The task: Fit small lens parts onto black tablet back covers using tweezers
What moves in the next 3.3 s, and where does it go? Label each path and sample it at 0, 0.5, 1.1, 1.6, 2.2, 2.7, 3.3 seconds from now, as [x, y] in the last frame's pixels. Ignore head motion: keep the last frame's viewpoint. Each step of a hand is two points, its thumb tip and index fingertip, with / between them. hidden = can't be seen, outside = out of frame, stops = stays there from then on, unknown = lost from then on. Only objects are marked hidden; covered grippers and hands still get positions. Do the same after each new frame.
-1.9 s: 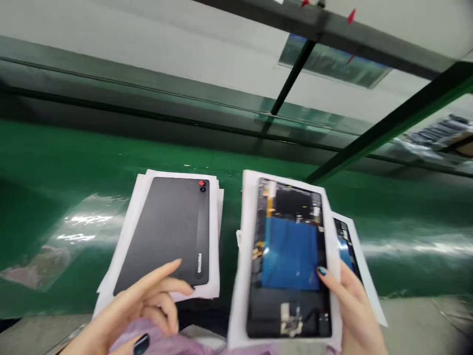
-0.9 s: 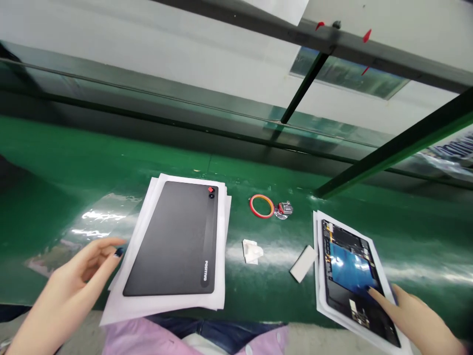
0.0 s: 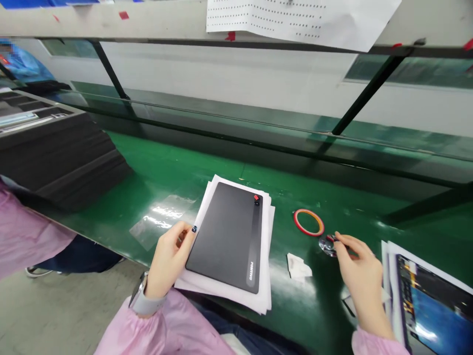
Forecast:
black tablet back cover on white sheet: [230, 235] [223, 239] [222, 301] [211, 296] [225, 260] [234, 264] [241, 267]
clear film with small lens parts: [329, 246] [325, 257] stops
small red protective film tab: [256, 197] [252, 199] [290, 316] [278, 293] [266, 266] [265, 264] hidden
left hand: [196, 231]/[193, 241] [207, 228]/[212, 216] [172, 289]/[192, 266] unknown
right hand: [336, 239]/[331, 238] [327, 261]/[325, 248] [304, 321]/[275, 312] [288, 291]/[281, 276] [271, 267]/[269, 260] [273, 272]/[269, 260] [272, 274]/[269, 262]

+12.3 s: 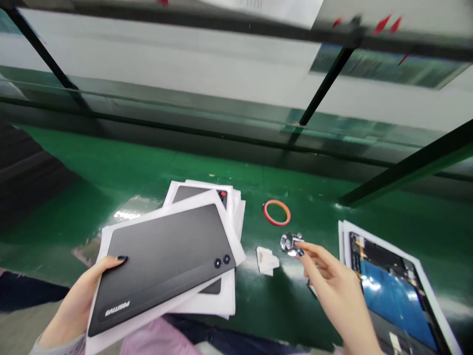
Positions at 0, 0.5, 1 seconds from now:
right hand: [299, 252]/[294, 247] [364, 56]/[359, 65] [354, 32]/[336, 51]

